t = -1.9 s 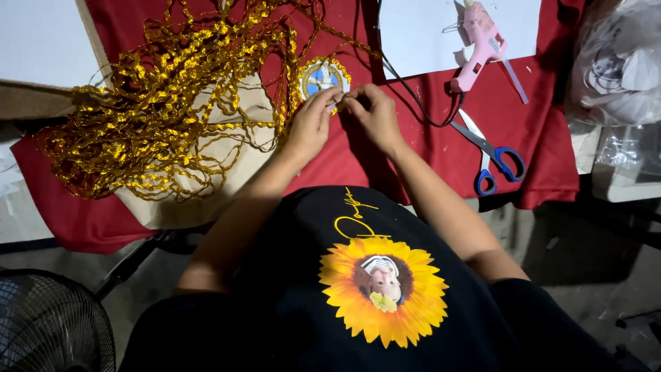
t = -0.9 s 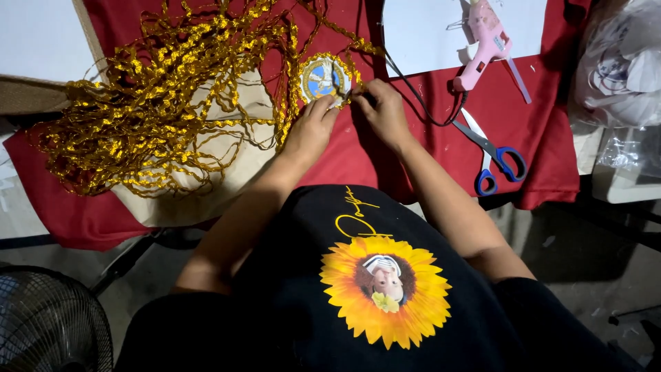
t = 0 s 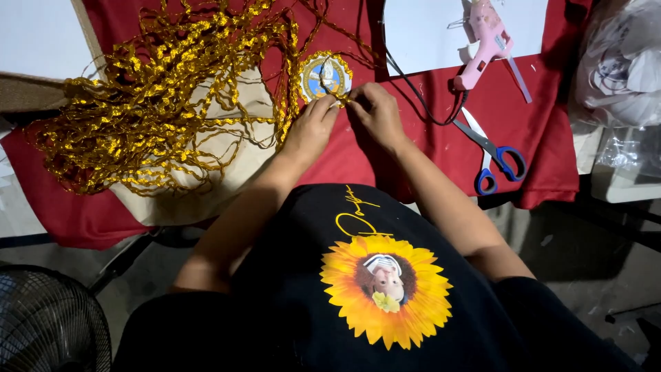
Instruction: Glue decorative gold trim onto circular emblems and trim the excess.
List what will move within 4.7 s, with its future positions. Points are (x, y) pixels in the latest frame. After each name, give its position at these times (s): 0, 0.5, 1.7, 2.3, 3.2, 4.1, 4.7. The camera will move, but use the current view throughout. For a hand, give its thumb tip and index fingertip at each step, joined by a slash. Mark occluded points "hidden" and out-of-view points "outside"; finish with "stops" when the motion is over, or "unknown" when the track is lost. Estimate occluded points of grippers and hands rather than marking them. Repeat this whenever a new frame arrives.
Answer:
gold trim strand: (344, 99) (347, 99) (356, 86) (351, 85) (352, 80) stops
left hand: (332, 119)/(337, 105) (333, 121)/(340, 105) (337, 120)/(345, 99) stops
right hand: (352, 103)/(356, 96) (353, 103)/(357, 95) (357, 91)/(362, 87) (354, 90)/(361, 86) (359, 84)/(362, 80) stops

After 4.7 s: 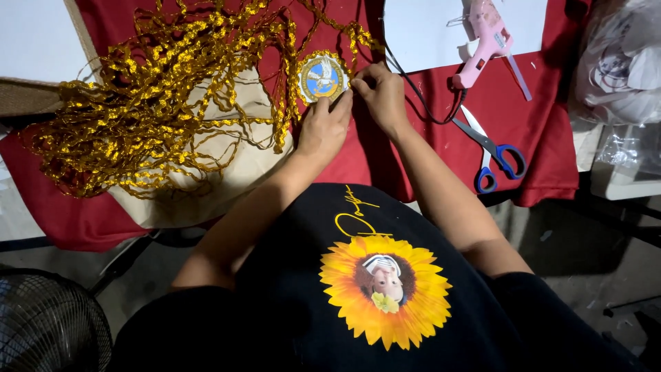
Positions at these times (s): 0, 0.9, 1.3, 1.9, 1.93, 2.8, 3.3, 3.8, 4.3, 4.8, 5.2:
gold trim strand: (352, 76) (352, 72) (352, 70) (350, 70) (350, 70) (347, 60) stops
left hand: (341, 120)/(348, 98) (341, 120)/(347, 101) (344, 121)/(352, 100) (327, 97)/(334, 80) (325, 97)/(330, 80) (331, 133)/(327, 127) (344, 163)/(344, 158) (333, 139)/(333, 133) (333, 140)/(333, 135) (345, 101)/(350, 84) (374, 102)/(371, 101)
right hand: (355, 82)/(360, 78) (352, 78)/(360, 78) (356, 72)/(362, 72) (348, 77)/(362, 70) (350, 75)/(362, 70) (358, 115)/(342, 90) (345, 125)/(350, 118) (346, 122)/(343, 103) (383, 83)/(391, 75) (429, 97)/(422, 96) (420, 106)/(413, 104)

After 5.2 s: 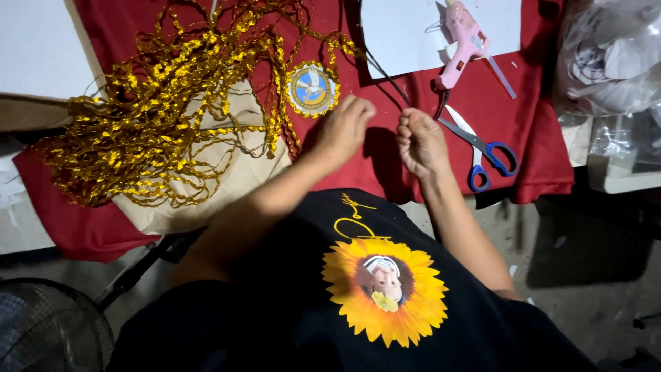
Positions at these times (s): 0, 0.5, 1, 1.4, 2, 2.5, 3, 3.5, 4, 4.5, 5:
left hand: (371, 113)/(368, 112) (378, 123)/(384, 116) (409, 132)/(418, 129) (483, 280)/(470, 255) (449, 146)/(448, 134) (435, 111)/(441, 104) (439, 142)/(442, 145) (379, 182)/(381, 182) (331, 151)/(326, 139) (331, 148)/(327, 137) (331, 144)/(328, 136)
right hand: (415, 115)/(409, 113) (407, 122)/(405, 104) (436, 119)/(435, 114) (481, 116)/(463, 114) (468, 126)/(461, 121) (459, 141)/(450, 113) (501, 128)/(496, 133) (358, 134)/(349, 117) (343, 132)/(329, 108) (345, 126)/(334, 110) (397, 91)/(398, 97)

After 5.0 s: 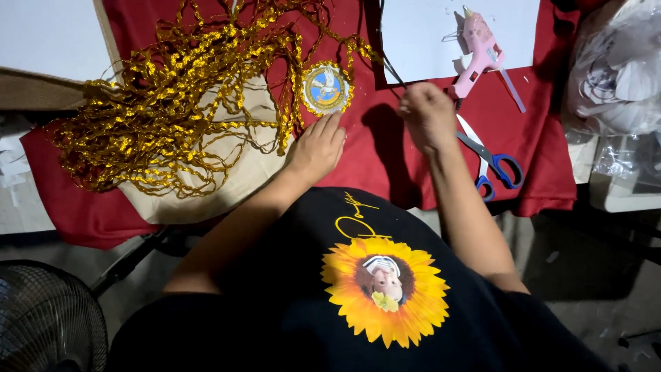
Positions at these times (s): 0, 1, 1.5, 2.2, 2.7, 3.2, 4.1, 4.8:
left hand: (342, 140)/(339, 132) (394, 118)/(398, 120) (404, 115)/(404, 108) (389, 117)/(388, 115) (373, 146)/(373, 141) (348, 129)/(345, 127) (338, 91)/(332, 89) (324, 117)/(328, 117)
right hand: (411, 90)/(412, 96) (426, 113)/(416, 129) (413, 121)/(410, 111) (393, 144)/(391, 133) (467, 182)/(458, 182) (383, 248)/(385, 235) (353, 90)/(360, 84) (356, 92)/(359, 83)

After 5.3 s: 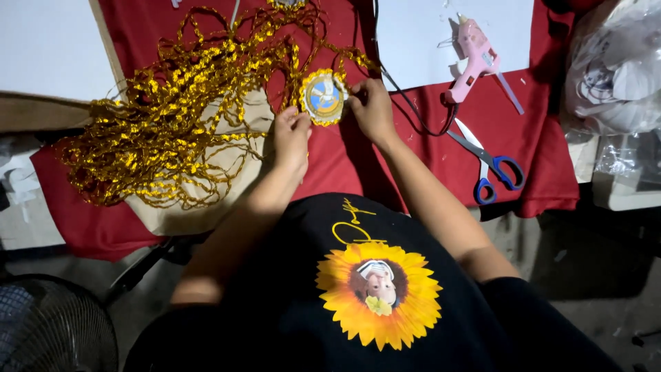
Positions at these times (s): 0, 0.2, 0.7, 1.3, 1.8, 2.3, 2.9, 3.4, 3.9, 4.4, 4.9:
round blue eagle emblem: (324, 97) (325, 95) (333, 91) (304, 35) (343, 19) (368, 30) (385, 49) (391, 57) (391, 58) (384, 39) (373, 20)
gold trim strand: (348, 91) (349, 88) (356, 84) (343, 43) (392, 51) (421, 53) (459, 63) (467, 83) (448, 87) (423, 84) (411, 80)
left hand: (306, 116)/(297, 108) (317, 105)/(307, 99) (319, 99)/(321, 92) (285, 49)/(286, 42) (312, 41)/(309, 24) (334, 57)/(329, 17) (349, 82)/(341, 30) (353, 89)/(342, 34) (351, 82)/(346, 29) (406, 120)/(383, 76) (382, 88)/(367, 52)
right hand: (350, 99)/(357, 92) (352, 94)/(359, 86) (353, 97)/(358, 83) (340, 109)/(345, 100) (405, 53)/(399, 49) (427, 61)/(428, 51) (452, 77)/(469, 72) (455, 106)/(465, 100) (454, 93)/(449, 86) (432, 87)/(434, 91) (432, 88)/(454, 54)

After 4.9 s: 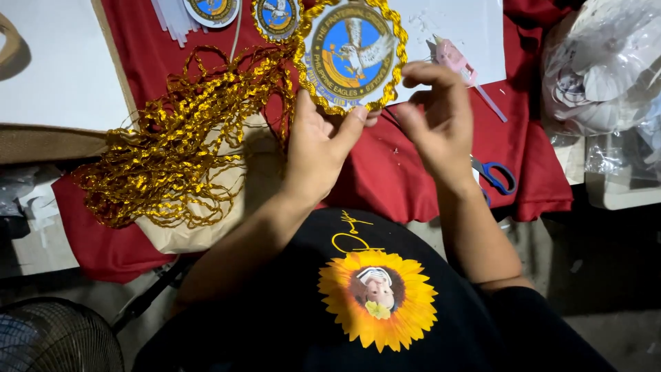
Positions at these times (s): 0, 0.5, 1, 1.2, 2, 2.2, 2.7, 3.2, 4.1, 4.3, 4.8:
round blue eagle emblem: (350, 54) (361, 53) (358, 39) (351, 38) (354, 41) (352, 42) (352, 46) (355, 47) (369, 52) stops
gold trim strand: (387, 99) (382, 108) (366, 99) (366, 103) (367, 107) (367, 109) (380, 122) (386, 117) (386, 111) stops
left hand: (363, 108)/(348, 79) (337, 88)/(289, 18) (352, 96)/(344, 68) (356, 100)/(352, 84) (356, 110)/(349, 88) (358, 112)/(347, 91) (359, 115)/(342, 96) (361, 118)/(342, 99) (368, 115)/(359, 94) (369, 114)/(359, 96) (373, 118)/(364, 98)
right hand: (407, 105)/(421, 76) (386, 121)/(395, 98) (393, 120)/(395, 112) (367, 128)/(366, 117) (370, 137)/(367, 131) (371, 138)/(368, 132) (391, 145)/(393, 128) (396, 131)/(396, 109) (396, 116)/(399, 108) stops

